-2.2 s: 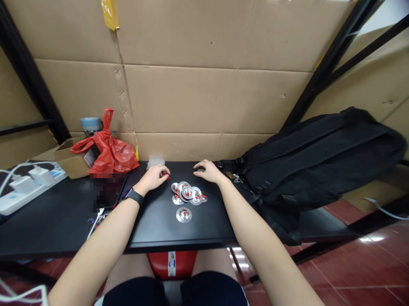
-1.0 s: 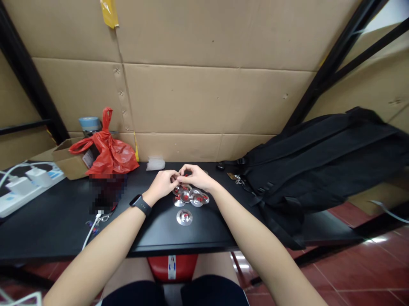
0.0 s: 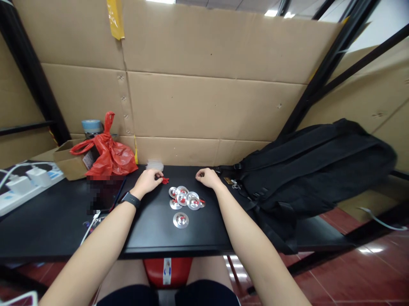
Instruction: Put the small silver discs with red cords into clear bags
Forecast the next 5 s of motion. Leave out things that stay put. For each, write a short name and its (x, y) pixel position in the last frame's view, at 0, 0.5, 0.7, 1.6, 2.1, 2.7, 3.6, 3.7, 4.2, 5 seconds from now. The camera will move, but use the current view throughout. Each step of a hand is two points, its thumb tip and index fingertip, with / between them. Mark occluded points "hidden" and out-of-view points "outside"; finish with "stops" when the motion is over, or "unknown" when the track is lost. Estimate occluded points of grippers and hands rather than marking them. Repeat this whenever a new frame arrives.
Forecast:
small silver disc: (181, 191) (182, 191) (182, 188) (178, 178) (177, 177) (177, 178) (181, 177) (183, 174) (200, 174) hidden
left hand: (176, 178)/(178, 177) (179, 179)/(181, 178) (183, 186)/(182, 185) (191, 179)/(192, 178) (188, 176)/(189, 177) (188, 172)/(187, 178) (191, 175)/(189, 182) (189, 174)/(187, 180) (180, 177)/(178, 180) (188, 190)/(188, 193)
right hand: (212, 178)/(211, 177) (196, 193)/(194, 191) (197, 189)/(196, 189) (191, 174)/(194, 175) (190, 185)/(193, 175) (187, 189)/(187, 172) (193, 183)/(190, 172) (195, 180)/(194, 169) (212, 178)/(212, 168) (205, 178)/(203, 173)

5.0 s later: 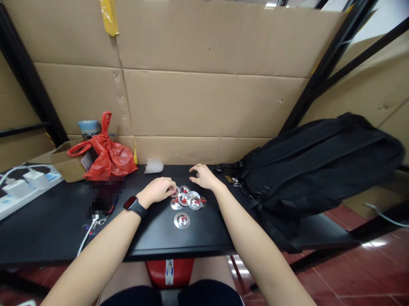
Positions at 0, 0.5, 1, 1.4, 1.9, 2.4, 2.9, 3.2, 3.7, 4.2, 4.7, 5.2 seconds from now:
small silver disc: (183, 199) (183, 199) (183, 199) (183, 199) (183, 199) (183, 199) (183, 199) (183, 199) (183, 199) (183, 199) (176, 189) (182, 183)
small silver disc: (184, 190) (184, 190) (184, 190) (184, 190) (184, 189) (181, 179) (177, 174) (179, 175) (199, 173) (201, 174) hidden hidden
small silver disc: (174, 191) (179, 178) (196, 169) (201, 175) hidden hidden hidden hidden hidden hidden hidden hidden
left hand: (188, 190)/(188, 193) (189, 177)/(190, 178) (181, 178)/(183, 179) (177, 180)/(181, 179) (182, 180)/(185, 180) (191, 182)/(194, 181) (187, 177)/(188, 177) (181, 176)/(182, 176) (178, 180)/(180, 180) (199, 205)/(205, 196) (193, 189)/(197, 189) (193, 183)/(195, 184)
right hand: (205, 178)/(203, 172) (189, 182)/(188, 174) (207, 172)/(207, 166) (215, 174)/(213, 174) (201, 189)/(199, 186) (193, 173)/(196, 176) (188, 178)/(189, 170) (193, 175)/(193, 168) (211, 178)/(212, 172) (211, 177)/(212, 172) (201, 177)/(200, 174) (193, 194)/(185, 179)

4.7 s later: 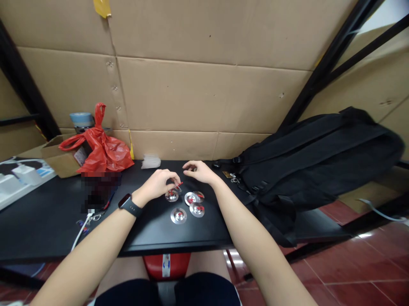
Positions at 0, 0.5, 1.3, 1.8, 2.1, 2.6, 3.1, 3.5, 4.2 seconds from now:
small silver disc: (172, 196) (172, 196) (172, 196) (172, 196) (172, 196) (171, 196) (171, 178) (173, 178) (173, 172)
small silver disc: (173, 184) (179, 179) (179, 169) (193, 166) (197, 170) hidden hidden hidden hidden
left hand: (190, 184)/(194, 185) (190, 178)/(192, 179) (187, 170)/(187, 170) (177, 173)/(177, 174) (176, 174)/(177, 171) (189, 192)/(189, 194) (184, 176)/(187, 177) (186, 177)/(188, 175) (186, 173)/(183, 170)
right hand: (198, 173)/(197, 169) (190, 190)/(182, 175) (184, 180)/(186, 165) (202, 173)/(204, 165) (208, 173)/(209, 167) (209, 169)/(210, 167) (185, 185)/(192, 178) (186, 185)/(194, 178) (187, 178)/(196, 166)

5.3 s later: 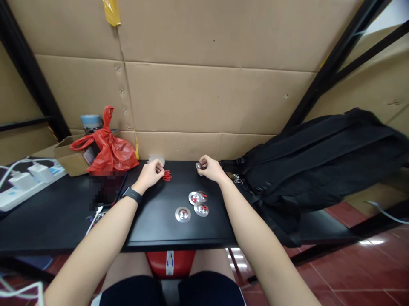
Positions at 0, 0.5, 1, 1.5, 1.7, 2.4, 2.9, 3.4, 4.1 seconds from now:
small silver disc: (195, 198) (195, 198) (195, 199) (187, 182) (183, 173) (179, 175) (177, 170) (201, 167) (202, 170)
left hand: (177, 172)/(177, 169) (176, 172)/(176, 170) (177, 171)/(179, 170) (184, 175)/(189, 175) (189, 178)/(196, 173) (193, 173)/(193, 172) (191, 173)/(191, 174) (176, 170)/(176, 172) (177, 171)/(176, 173)
right hand: (213, 171)/(214, 164) (214, 173)/(215, 171) (208, 197)/(202, 192) (201, 179)/(204, 179) (198, 170)/(202, 171) (191, 166)/(196, 170) (189, 174)/(193, 170) (210, 170)/(216, 163) (213, 173)/(214, 171)

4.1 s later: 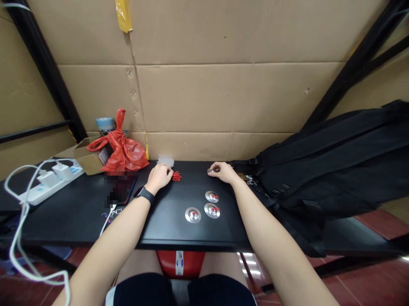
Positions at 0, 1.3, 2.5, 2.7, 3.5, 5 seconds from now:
small silver disc: (193, 215) (193, 215) (193, 215) (193, 215) (184, 183) (208, 165)
small silver disc: (212, 196) (190, 172) (212, 171) (212, 170) hidden hidden
short red cord: (195, 214) (195, 214) (195, 214) (195, 214) (184, 180) (178, 172)
left hand: (187, 171)/(186, 173) (204, 175)/(204, 174) (187, 173)/(189, 172) (199, 186)/(201, 180) (198, 178)/(199, 179) (190, 172)/(189, 171)
right hand: (223, 174)/(224, 171) (205, 175)/(206, 174) (223, 174)/(224, 170) (222, 174)/(222, 170) (202, 189)/(204, 180) (220, 171)/(221, 162)

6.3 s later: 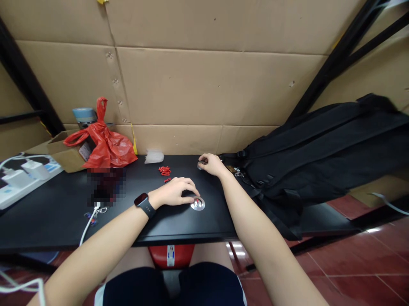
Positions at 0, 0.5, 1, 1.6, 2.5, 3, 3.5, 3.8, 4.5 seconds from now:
small silver disc: (197, 204) (187, 185) (175, 171) (179, 159) (183, 164) (201, 160) (201, 164) (201, 165) (195, 165)
short red cord: (200, 201) (188, 181) (172, 170) (176, 159) (177, 166) (166, 170) hidden hidden hidden
left hand: (211, 201)/(215, 198) (202, 181)/(203, 181) (190, 169)/(191, 170) (187, 165)/(193, 160) (189, 166)/(190, 166) (179, 169)/(179, 170) (185, 178)/(181, 176) (181, 175)/(181, 172) (176, 182)/(167, 170)
right hand: (214, 165)/(213, 161) (207, 170)/(200, 160) (188, 180)/(187, 160) (197, 163)/(195, 150) (193, 170)/(193, 154) (212, 163)/(211, 157) (215, 166)/(213, 163) (216, 169)/(212, 162) (211, 171)/(212, 161)

